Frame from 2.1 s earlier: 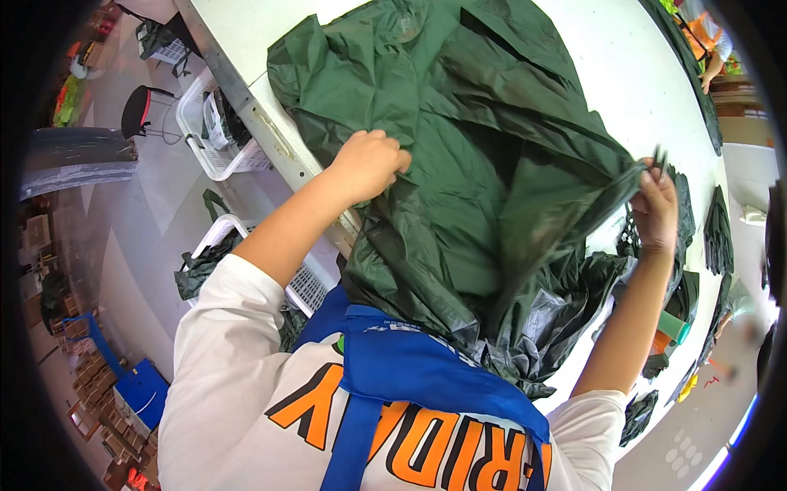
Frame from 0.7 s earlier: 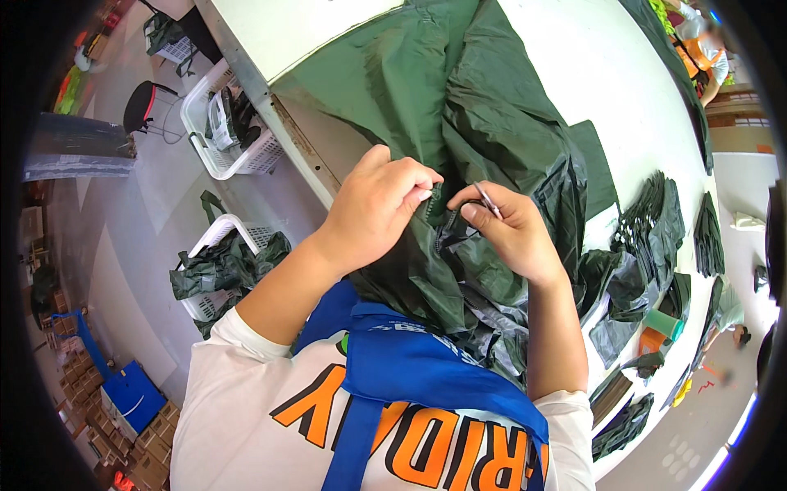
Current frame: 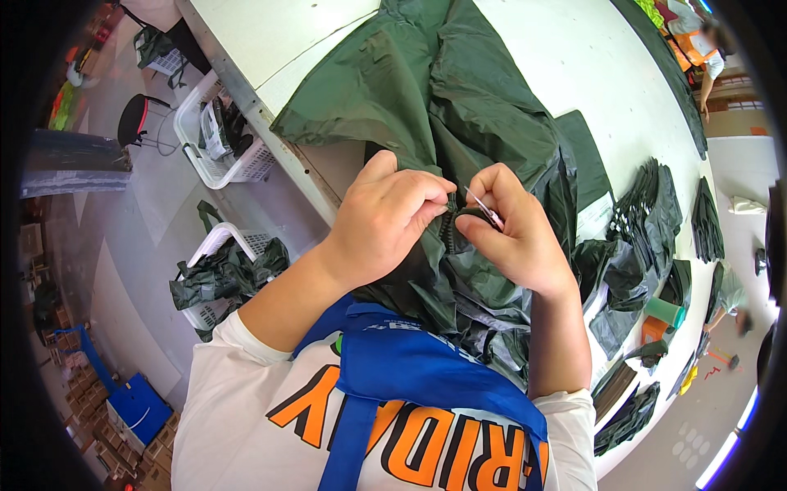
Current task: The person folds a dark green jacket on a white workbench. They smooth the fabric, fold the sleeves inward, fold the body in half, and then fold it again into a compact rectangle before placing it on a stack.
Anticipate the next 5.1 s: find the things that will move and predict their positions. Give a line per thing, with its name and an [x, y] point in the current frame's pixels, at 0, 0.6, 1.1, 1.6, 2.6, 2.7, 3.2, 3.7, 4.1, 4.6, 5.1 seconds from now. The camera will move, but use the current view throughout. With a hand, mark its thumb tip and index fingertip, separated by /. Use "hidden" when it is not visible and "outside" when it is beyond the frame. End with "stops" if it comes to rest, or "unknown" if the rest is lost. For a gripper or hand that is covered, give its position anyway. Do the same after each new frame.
dark green jacket: [455, 160] [458, 160] [494, 185] [507, 236] [489, 213] [491, 215] [542, 283] [504, 238] [516, 253] [505, 228] [516, 239]
small metal thread snips: [484, 209] [494, 209] [499, 243] [589, 321] [580, 347] stops
left hand: [437, 204]/[439, 197] [460, 218]/[454, 208] [435, 237]/[449, 216] [430, 145]/[434, 135] [494, 59]/[499, 31] [497, 45]/[501, 25] [492, 36]/[499, 18] [480, 67]/[489, 38] [451, 52]/[458, 27] [452, 104]/[494, 43] [460, 131]/[537, 52]
right hand: [463, 222]/[480, 203] [480, 209]/[498, 200] [489, 243]/[491, 227] [581, 317]/[596, 315] [526, 265]/[545, 244] [535, 271]/[549, 250] [504, 455]/[515, 444] [528, 352]/[545, 352] [544, 394]/[570, 386] [508, 221]/[520, 202] [489, 239]/[491, 222]

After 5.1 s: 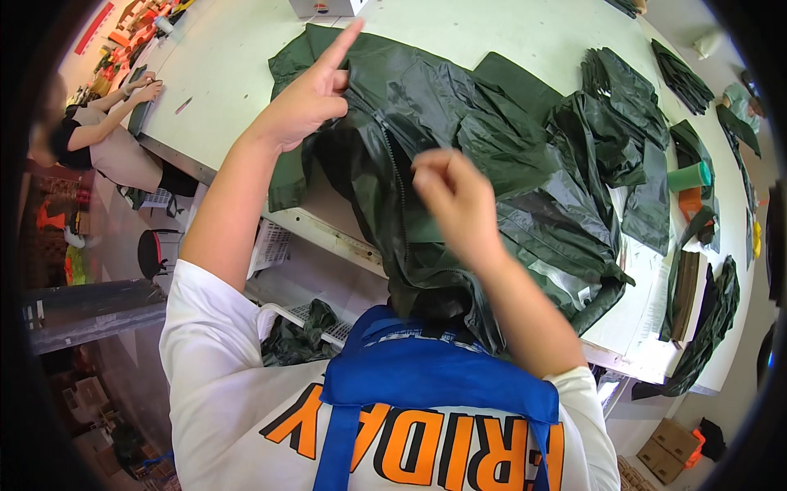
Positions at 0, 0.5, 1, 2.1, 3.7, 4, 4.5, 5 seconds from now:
dark green jacket: [449, 166] [455, 180] [480, 176] [470, 202] [454, 208] [444, 201] [417, 181] [425, 183]
left hand: [346, 115]/[365, 31] [391, 63]/[414, 36] outside [502, 242]/[501, 235] [411, 215]/[408, 206] [347, 219]/[348, 209] [349, 218]/[358, 219] [399, 188]/[408, 160]
right hand: [418, 176]/[417, 165] [437, 154]/[434, 166] [596, 296]/[595, 301] [566, 287]/[571, 282] [507, 246]/[517, 242] [526, 246]/[534, 243] [382, 247]/[372, 232] [398, 268]/[388, 259]

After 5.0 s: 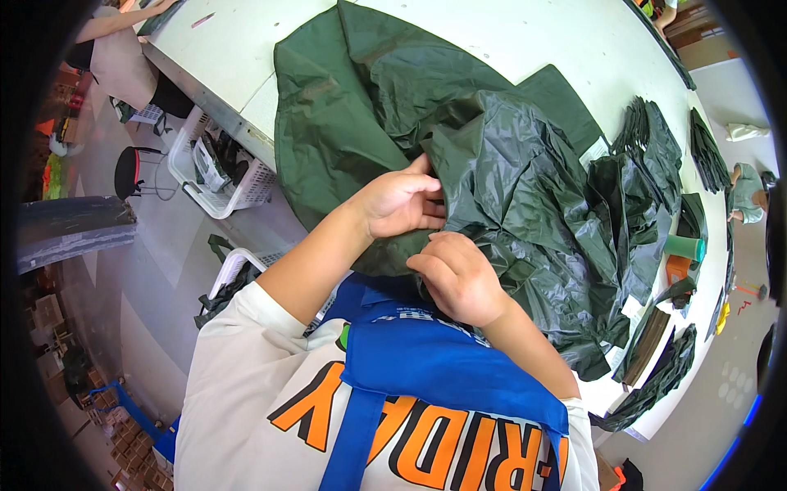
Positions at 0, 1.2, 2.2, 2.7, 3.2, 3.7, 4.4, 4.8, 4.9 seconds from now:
dark green jacket: [473, 190] [461, 198] [460, 174] [467, 171] [449, 179] [475, 171] [504, 190] [485, 194] [485, 182]
left hand: [441, 184]/[453, 154] [447, 225]/[442, 223] [399, 77]/[410, 60] [441, 127]/[436, 120] [394, 80]/[395, 73] [453, 38]/[464, 76] [486, 59]/[503, 78] [401, 104]/[402, 102] outside
right hand: [423, 274]/[418, 264] [457, 239]/[468, 233] [503, 306]/[505, 302] [420, 196]/[447, 153] [534, 181]/[518, 167] [603, 192]/[609, 187] [567, 199]/[569, 154] [568, 213]/[593, 176] [610, 293]/[632, 302]

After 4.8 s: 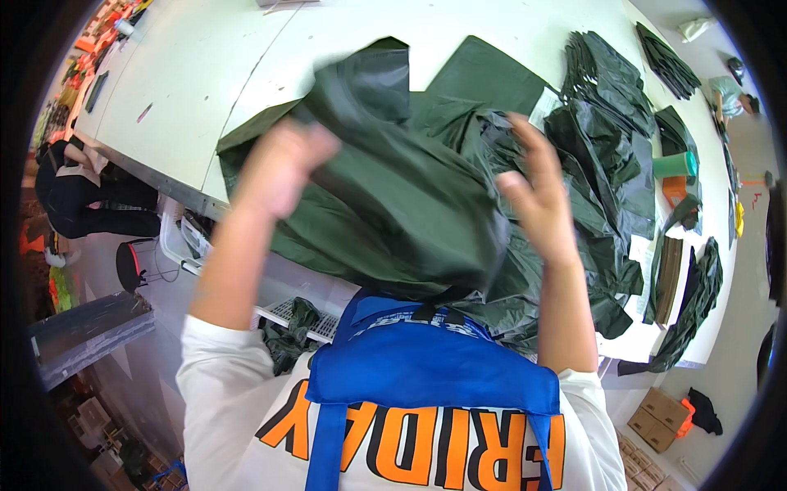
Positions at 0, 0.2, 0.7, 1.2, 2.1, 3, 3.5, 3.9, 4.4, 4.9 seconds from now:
dark green jacket: [424, 196] [415, 187] [424, 204] [448, 175] [391, 125] [456, 80] [443, 135] [437, 144] [450, 140] [507, 167]
left hand: [311, 144]/[317, 140] [152, 75]/[173, 63] [276, 241]/[255, 212] [260, 72]/[237, 49] [98, 74]/[108, 58] unknown
right hand: [511, 187]/[527, 137] [608, 243]/[633, 245] [594, 312]/[592, 310] [677, 242]/[675, 233] [736, 300]/[738, 284] unknown

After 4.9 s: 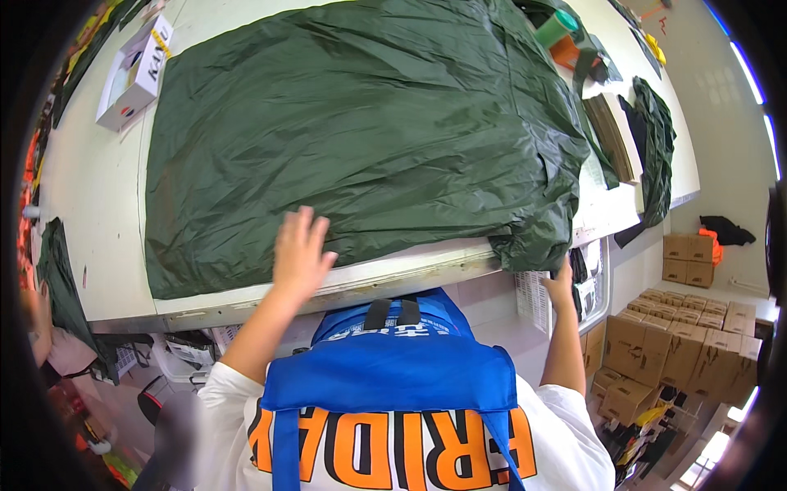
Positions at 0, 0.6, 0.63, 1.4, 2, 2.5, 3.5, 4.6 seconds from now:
dark green jacket: [375, 135] [438, 135] [440, 136] [441, 156] [418, 164] [447, 164] [377, 155] [348, 171]
left hand: [338, 257]/[328, 223] [466, 221]/[485, 199] [465, 221]/[483, 199] [492, 262]/[503, 234] [485, 278]/[511, 245] [484, 275]/[492, 244] [268, 232]/[261, 231] [233, 274]/[215, 281]
right hand: [544, 276]/[561, 250] [515, 235]/[514, 217] [515, 236]/[513, 218] [569, 204]/[570, 203] [503, 289]/[490, 291] [532, 277]/[539, 255] [481, 213]/[482, 189] [491, 219]/[488, 193]

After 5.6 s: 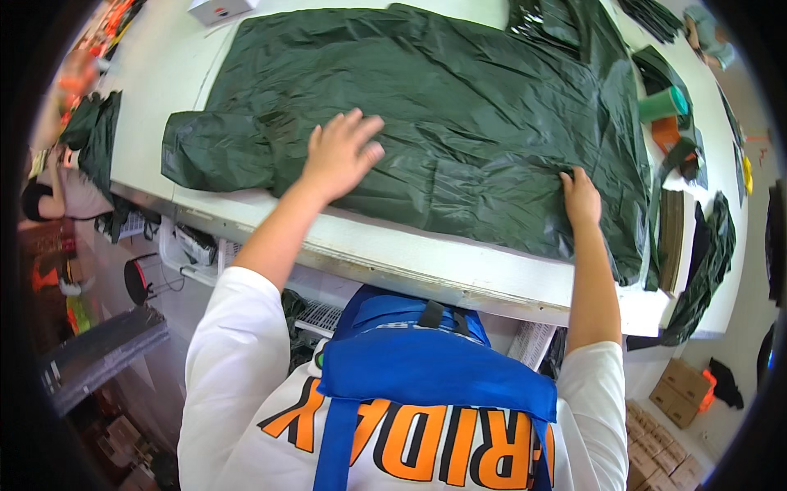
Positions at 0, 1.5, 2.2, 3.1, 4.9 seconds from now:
dark green jacket: [430, 135] [344, 156] [382, 142] [345, 159] [293, 129]
left hand: [364, 151]/[362, 120] [171, 181]/[181, 183] [196, 180]/[176, 176] [177, 215]/[172, 222] [169, 166]/[174, 159]
right hand: [564, 175]/[575, 170] [513, 219]/[521, 194] [497, 227]/[506, 199] [507, 220]/[515, 194] [357, 179]/[354, 172]

